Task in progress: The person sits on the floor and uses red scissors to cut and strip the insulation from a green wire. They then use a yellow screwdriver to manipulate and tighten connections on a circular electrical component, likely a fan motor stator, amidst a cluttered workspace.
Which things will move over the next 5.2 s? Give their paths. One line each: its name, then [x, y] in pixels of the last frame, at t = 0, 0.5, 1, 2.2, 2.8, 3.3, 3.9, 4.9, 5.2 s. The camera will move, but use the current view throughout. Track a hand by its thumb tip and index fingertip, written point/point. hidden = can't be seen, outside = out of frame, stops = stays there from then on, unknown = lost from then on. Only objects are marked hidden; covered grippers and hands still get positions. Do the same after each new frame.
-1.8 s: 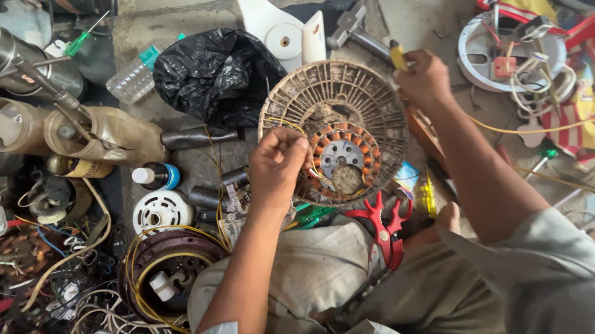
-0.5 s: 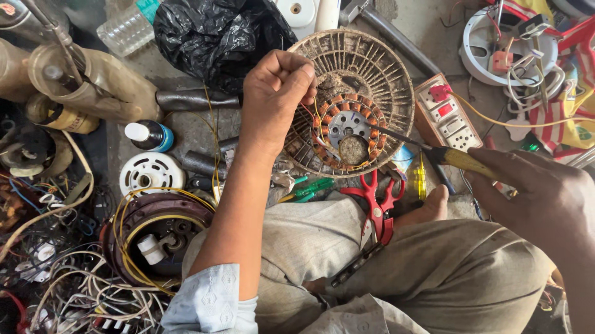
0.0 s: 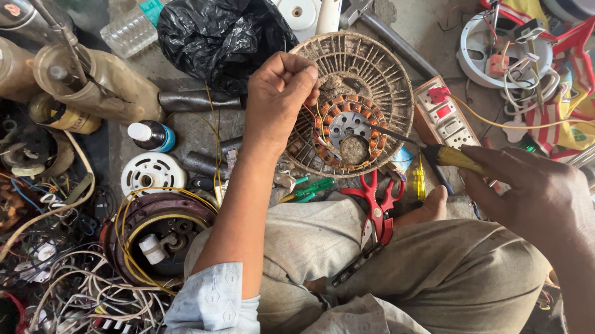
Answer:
yellow-handled soldering iron: [437, 154] [436, 154] [437, 155] [442, 138] [441, 137] [440, 138] [438, 142] [446, 153] [445, 156]
red and yellow stator lead wires: [312, 109] [312, 108] [312, 111] [312, 112] [312, 112] [315, 115] [314, 117] [322, 133] [320, 135]
left hand: [313, 70]/[312, 74] [313, 69]/[312, 72] [313, 72]/[313, 74] [312, 74]/[310, 76] [312, 73]/[311, 77] [328, 80]/[326, 83] [327, 80]/[325, 82] [343, 93]/[342, 91] [340, 91]/[338, 92]
right hand: [465, 172]/[469, 144] [464, 173]/[463, 146] [467, 178]/[468, 149] [469, 162]/[474, 135] [465, 161]/[471, 135] [465, 160]/[471, 137] [464, 165]/[467, 142] [471, 179]/[480, 153] [466, 181]/[475, 156]

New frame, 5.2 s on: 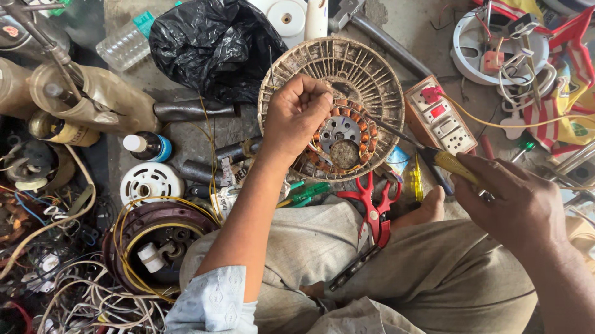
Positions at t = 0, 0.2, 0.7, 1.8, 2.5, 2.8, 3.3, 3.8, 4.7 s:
yellow-handled soldering iron: [435, 156] [437, 157] [436, 157] [433, 159] [433, 156] [433, 158] [429, 159] [420, 163] [418, 164]
right hand: [457, 181]/[464, 156] [460, 180]/[464, 156] [460, 181]/[465, 155] [454, 183]/[461, 159] [455, 181]/[462, 158] [456, 179]/[463, 157] [452, 183]/[458, 159] [444, 187]/[446, 162] [444, 189]/[444, 162]

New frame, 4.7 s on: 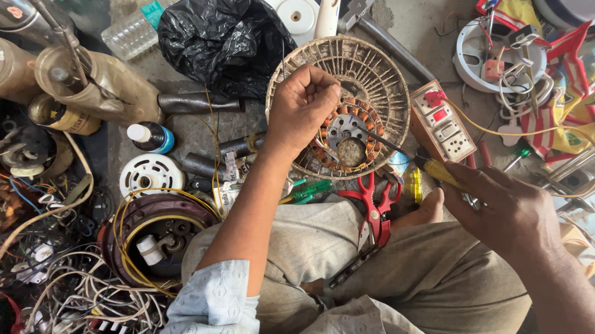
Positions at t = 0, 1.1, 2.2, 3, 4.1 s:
yellow-handled soldering iron: [425, 164] [442, 156] [458, 161] [449, 163] [440, 160]
red and yellow stator lead wires: [319, 137] [319, 137] hidden [295, 86] [295, 86]
left hand: [337, 89]/[335, 90] [336, 89]/[335, 89] [370, 99]/[367, 95] [368, 106]/[367, 102] [372, 108]/[370, 104]
right hand: [449, 190]/[451, 163] [461, 181]/[469, 156] [477, 184]/[487, 161] [469, 188]/[481, 164] [458, 185]/[464, 160]

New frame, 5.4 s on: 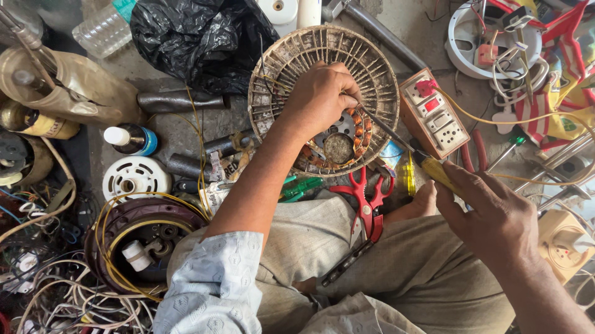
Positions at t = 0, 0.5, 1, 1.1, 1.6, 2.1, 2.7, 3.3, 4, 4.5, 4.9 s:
yellow-handled soldering iron: [423, 161] [419, 162] [431, 160] [435, 160] [433, 154] [434, 154] [433, 152] [442, 157] [501, 152] [480, 149] [483, 142]
small yellow screwdriver: [410, 173] [410, 173] [410, 173] [410, 173] [410, 173] [410, 173] [410, 173] [410, 173] [409, 178] [402, 182] [394, 186]
left hand: [359, 103]/[355, 100] [358, 104]/[354, 101] [356, 104]/[354, 99] [356, 104]/[353, 99] [342, 101]/[349, 87] [337, 87]/[352, 92] [322, 100]/[348, 92] [306, 105]/[324, 70] [408, 181]/[401, 181] [407, 171]/[400, 170] [388, 200]/[382, 185]
right hand: [440, 185]/[448, 164] [435, 191]/[441, 167] [441, 189]/[455, 170] [443, 187]/[457, 169] [440, 178]/[455, 163] [440, 177]/[455, 162] [440, 177]/[454, 162] [448, 180]/[463, 169] [492, 178]/[507, 169] [480, 177]/[490, 170] [480, 168]/[493, 160]

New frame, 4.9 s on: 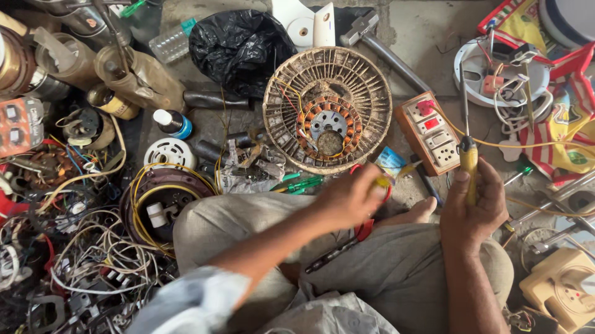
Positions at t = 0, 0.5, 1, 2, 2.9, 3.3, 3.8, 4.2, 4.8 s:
yellow-handled soldering iron: [468, 148] [437, 151] [437, 115] [418, 115] [419, 118] [415, 120] [412, 121] [422, 120] [408, 142]
small yellow screwdriver: [383, 181] [325, 117] [321, 116] stops
left hand: [378, 194]/[375, 182] [315, 126]/[313, 113] [314, 125]/[310, 114] [312, 126]/[308, 120] stops
right hand: [464, 172]/[477, 166] [439, 173]/[453, 163] [451, 134]/[456, 120] [433, 127]/[434, 109] [434, 131]/[441, 113] [430, 132]/[437, 119] [434, 133]/[436, 120] [441, 134]/[443, 116] [430, 155]/[431, 140]

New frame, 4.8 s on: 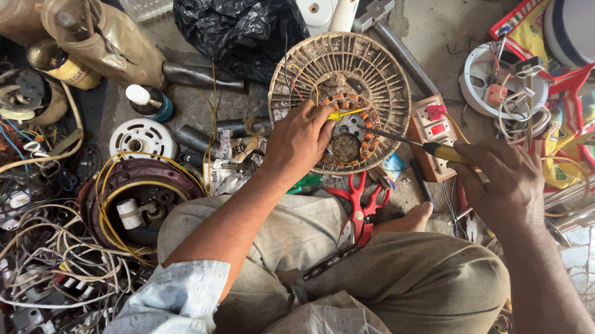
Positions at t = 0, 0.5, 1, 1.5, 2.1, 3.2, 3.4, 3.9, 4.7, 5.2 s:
yellow-handled soldering iron: [435, 149] [429, 148] [427, 149] [428, 149] [437, 147] [444, 129] stops
right hand: [457, 166]/[462, 152] [454, 168]/[455, 150] [452, 167]/[453, 148] [452, 167]/[455, 150] [460, 164]/[465, 149] [461, 147]/[470, 123] [463, 148]/[471, 135] [461, 147]/[470, 138] [458, 150]/[466, 141] [459, 147]/[465, 137]

